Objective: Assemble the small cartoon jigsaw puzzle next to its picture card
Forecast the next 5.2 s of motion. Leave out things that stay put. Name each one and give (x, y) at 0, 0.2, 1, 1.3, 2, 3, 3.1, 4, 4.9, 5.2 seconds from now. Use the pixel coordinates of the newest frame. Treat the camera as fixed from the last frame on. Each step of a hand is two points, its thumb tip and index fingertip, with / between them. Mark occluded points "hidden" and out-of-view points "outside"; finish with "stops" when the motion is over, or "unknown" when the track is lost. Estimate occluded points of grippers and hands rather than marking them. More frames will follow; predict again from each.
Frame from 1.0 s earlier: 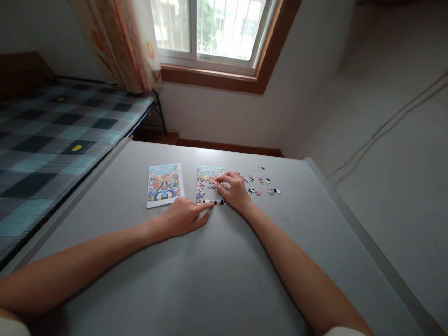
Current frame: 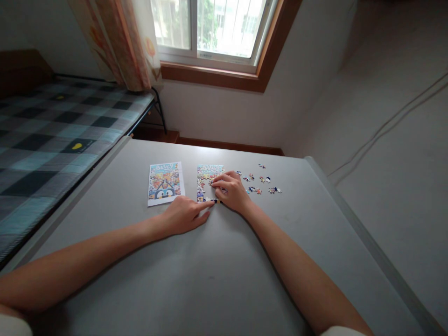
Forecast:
right hand: (216, 187)/(210, 189) (216, 187)/(210, 189) (217, 187)/(210, 190) (217, 187)/(211, 191) (217, 186)/(211, 188) (220, 183)/(214, 187) (220, 183)/(213, 187) (217, 186)/(210, 189) (224, 179)/(217, 181) (225, 180)/(216, 185)

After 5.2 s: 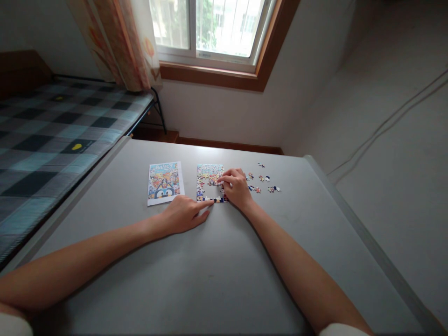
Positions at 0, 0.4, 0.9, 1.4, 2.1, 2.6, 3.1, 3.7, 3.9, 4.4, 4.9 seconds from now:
left hand: (207, 211)/(214, 202) (208, 211)/(214, 203) (208, 211)/(214, 203) (207, 211)/(214, 203) (207, 211)/(214, 203) (208, 211)/(214, 202) (208, 211)/(214, 203) (208, 211)/(214, 202) (209, 212)/(214, 202) (207, 202)/(209, 195) (209, 187)/(205, 183)

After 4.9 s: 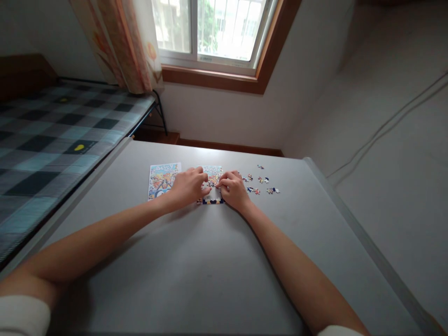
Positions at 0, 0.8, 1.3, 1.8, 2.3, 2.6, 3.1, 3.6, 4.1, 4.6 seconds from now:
right hand: (222, 184)/(217, 190) (219, 183)/(210, 182) (223, 183)/(213, 185) (220, 182)/(215, 189) (220, 183)/(215, 190) (219, 183)/(215, 190) (221, 182)/(214, 186) stops

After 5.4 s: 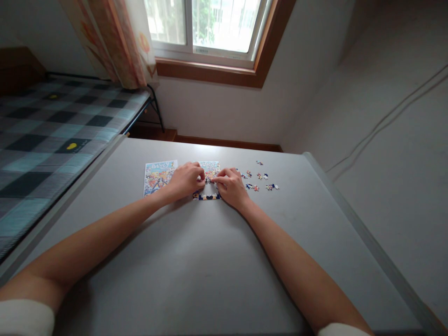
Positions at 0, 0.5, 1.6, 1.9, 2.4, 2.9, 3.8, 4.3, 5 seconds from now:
left hand: (203, 180)/(202, 182) (201, 178)/(203, 180) (206, 198)/(205, 193) (206, 198)/(205, 192) (208, 197)/(207, 179) (209, 198)/(209, 180) (208, 197)/(209, 184) stops

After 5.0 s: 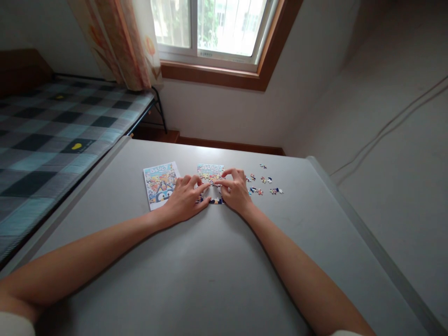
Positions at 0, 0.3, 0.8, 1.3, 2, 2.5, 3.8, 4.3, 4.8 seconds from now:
left hand: (209, 198)/(212, 186) (211, 199)/(212, 187) (212, 200)/(214, 187) (212, 200)/(213, 186) (207, 196)/(208, 190) (206, 197)/(207, 195) stops
right hand: (223, 184)/(213, 184) (219, 184)/(212, 187) (224, 185)/(213, 167) (228, 182)/(217, 169) (227, 181)/(217, 174) (224, 181)/(216, 182) (222, 182)/(216, 185) stops

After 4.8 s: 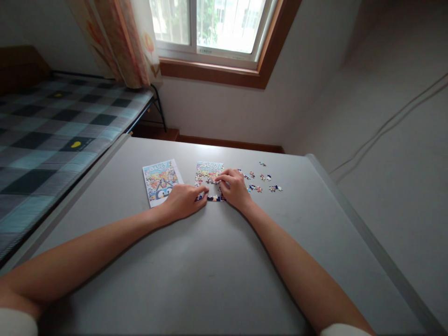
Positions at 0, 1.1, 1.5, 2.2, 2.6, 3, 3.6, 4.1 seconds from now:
multicolored jigsaw piece: (272, 189) (272, 189) (272, 186) (269, 185) (244, 169) (214, 179) (212, 179) (209, 185)
right hand: (221, 180)/(214, 183) (274, 190)/(273, 184) (272, 191)/(272, 189) (268, 189)/(270, 186) (241, 171)/(241, 171) (214, 179)/(211, 179) (213, 180)/(210, 179) (210, 185)/(207, 186)

